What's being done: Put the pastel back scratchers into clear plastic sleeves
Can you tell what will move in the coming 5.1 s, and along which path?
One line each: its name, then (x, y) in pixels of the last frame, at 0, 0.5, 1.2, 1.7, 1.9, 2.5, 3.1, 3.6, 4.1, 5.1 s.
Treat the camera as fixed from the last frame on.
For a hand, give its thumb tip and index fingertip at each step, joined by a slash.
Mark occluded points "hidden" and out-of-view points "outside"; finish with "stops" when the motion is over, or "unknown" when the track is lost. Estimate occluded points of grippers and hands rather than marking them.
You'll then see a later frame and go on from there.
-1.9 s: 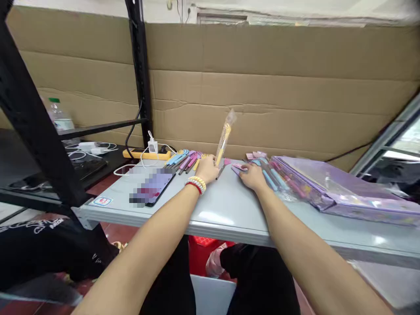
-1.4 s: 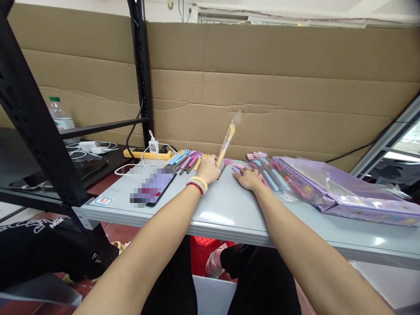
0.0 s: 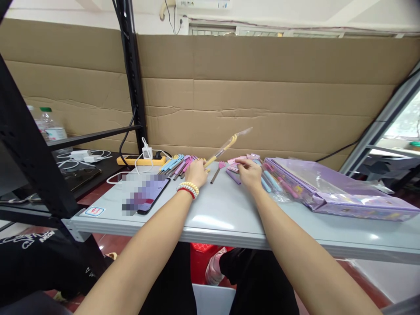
yellow back scratcher in clear sleeve: (222, 150) (225, 155) (226, 161) (228, 164) (227, 165) (227, 164) (224, 165) stops
pink header card: (241, 159) (245, 161) (248, 159) (261, 154) (261, 153) (266, 156) (260, 159) (258, 158) (257, 156) (253, 161)
left hand: (205, 170)/(206, 165) (202, 172)/(205, 167) (206, 174)/(208, 170) (203, 175)/(208, 171) (203, 175)/(208, 171) (204, 175)/(209, 171) (202, 173)/(207, 169) (203, 175)/(208, 172) (205, 176)/(210, 174) (205, 167)/(204, 162)
right hand: (238, 165)/(233, 162) (242, 162)/(246, 154) (249, 156)/(251, 158) (262, 157)/(262, 160) (260, 158)/(263, 160) (265, 158)/(271, 162) (256, 165)/(263, 160) (254, 165)/(262, 163) (257, 159)/(257, 160) (254, 158)/(258, 159)

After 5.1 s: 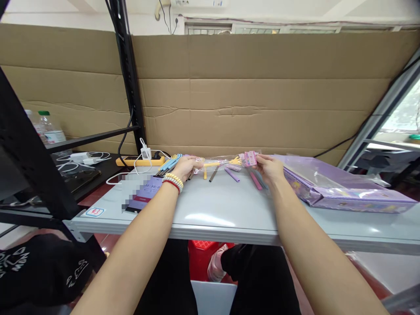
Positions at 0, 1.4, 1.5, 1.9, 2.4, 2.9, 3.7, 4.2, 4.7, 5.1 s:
yellow back scratcher in clear sleeve: (219, 164) (223, 164) (226, 166) (227, 173) (213, 153) (210, 154) (209, 157) (214, 153) (218, 152) (224, 148)
pink header card: (250, 158) (253, 160) (253, 159) (252, 156) (212, 121) (206, 123) (198, 129) (204, 127) (212, 122) (216, 118)
left hand: (203, 166)/(202, 161) (205, 166)/(203, 160) (209, 170)/(207, 166) (217, 187)/(214, 184) (218, 172)/(217, 169) (219, 175)/(214, 170) (226, 169)/(222, 171) (221, 174)/(223, 172) (219, 175)/(223, 173) (217, 176)/(219, 167)
right hand: (252, 155)/(255, 156) (251, 157)/(253, 157) (254, 158)/(255, 158) (258, 149)/(264, 152) (214, 173)/(220, 174) (211, 180)/(220, 182) (211, 181)/(223, 179) (219, 176)/(228, 179) (222, 179)/(227, 182) (227, 172)/(229, 177)

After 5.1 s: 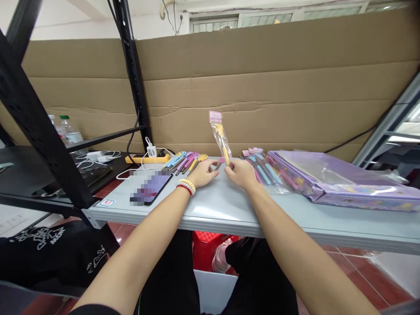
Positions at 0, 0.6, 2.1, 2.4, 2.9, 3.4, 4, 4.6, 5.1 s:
yellow back scratcher in clear sleeve: (223, 145) (269, 161) (270, 170) stops
pink header card: (215, 116) (255, 145) (252, 151) (252, 151) (252, 151) (252, 151) (252, 151) (252, 151) hidden
pink back scratcher with metal shaft: (206, 166) (206, 166) (206, 166) (210, 168) (209, 168) (208, 167) (210, 167) (220, 153) (229, 154)
left hand: (217, 173)/(220, 164) (211, 170)/(214, 165) (210, 176)/(212, 174) (210, 177)/(213, 174) (210, 177)/(213, 173) (210, 178)/(213, 174) (204, 173)/(205, 171) (204, 173)/(205, 171) (201, 167)/(201, 165)
right hand: (227, 169)/(229, 173) (274, 173)/(278, 175) (214, 175)/(213, 167) (214, 177)/(211, 174) (215, 179)/(212, 175) (212, 181)/(209, 174) (219, 177)/(222, 178) (229, 158)/(229, 166) (228, 157)/(236, 158)

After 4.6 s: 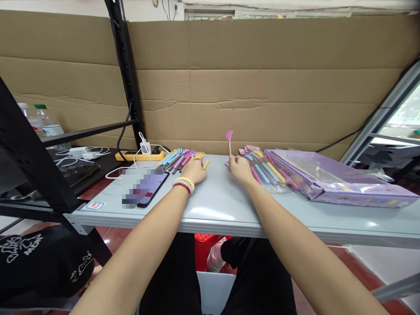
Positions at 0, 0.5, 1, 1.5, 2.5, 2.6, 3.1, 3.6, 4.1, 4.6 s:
pink back scratcher with metal shaft: (230, 150) (242, 151) (242, 154) (241, 157) (248, 155) (248, 156) (244, 160) (246, 157) (245, 151) (250, 155)
pink handle grip: hidden hidden (199, 163) (199, 163) (201, 165) (201, 164) (206, 156) stops
yellow handle grip: (206, 164) (206, 164) (206, 164) (206, 164) (206, 164) (209, 167) (210, 173) (195, 180) stops
left hand: (202, 171)/(203, 169) (199, 165)/(199, 163) (189, 159)/(190, 158) (196, 166)/(193, 163) (198, 169)/(195, 169) (197, 169)/(194, 167) (196, 162)/(196, 160) stops
right hand: (228, 156)/(228, 164) (228, 155)/(236, 155) (236, 144)/(235, 159) (225, 155)/(230, 163) (232, 149)/(227, 164) (230, 149)/(228, 164) (232, 150)/(227, 156) (236, 147)/(234, 151) (235, 148)/(242, 151) (244, 144)/(250, 153)

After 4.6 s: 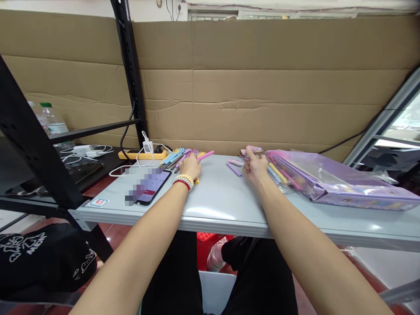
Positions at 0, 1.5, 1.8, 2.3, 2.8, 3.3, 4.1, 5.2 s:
pink back scratcher with metal shaft: (253, 155) (261, 157) (256, 157) (234, 157) (228, 160) (219, 160) (227, 163) (236, 165)
pink handle grip: (206, 155) (219, 161) (221, 163) (210, 162) (200, 159) (193, 157) (201, 162) (211, 164)
left hand: (197, 161)/(197, 160) (212, 163)/(213, 165) (216, 165)/(213, 171) (212, 163)/(209, 165) (204, 160)/(194, 157) (186, 158)/(182, 151) (194, 163)/(192, 164) (209, 164)/(207, 167)
right hand: (247, 144)/(252, 154) (245, 151)/(241, 155) (240, 154)/(236, 158) (259, 142)/(251, 152) (259, 151)/(252, 152) (233, 160)/(237, 158) (245, 155)/(247, 161) (259, 157)/(257, 159)

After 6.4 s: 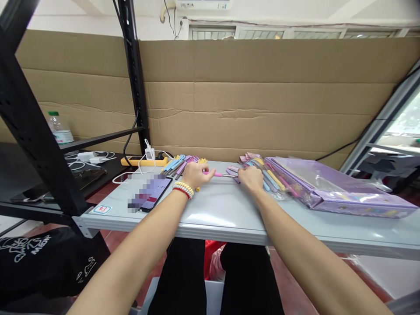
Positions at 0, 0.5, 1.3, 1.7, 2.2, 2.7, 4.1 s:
pink back scratcher with metal shaft: (231, 176) (234, 178) (225, 173) (222, 176) (224, 172) (226, 176) (234, 159)
pink handle grip: (213, 173) (217, 177) (208, 172) (208, 175) (208, 171) (212, 175) (230, 173)
left hand: (214, 170)/(208, 175) (220, 182)/(207, 181) (214, 172)/(203, 176) (209, 170)/(201, 176) (211, 171)/(204, 174) (212, 178)/(206, 180) (230, 182)/(231, 184)
right hand: (241, 170)/(242, 175) (244, 172)/(243, 178) (234, 169)/(237, 175) (227, 176)/(232, 178) (232, 172)/(236, 169) (228, 177)/(237, 180) (226, 132)/(232, 136)

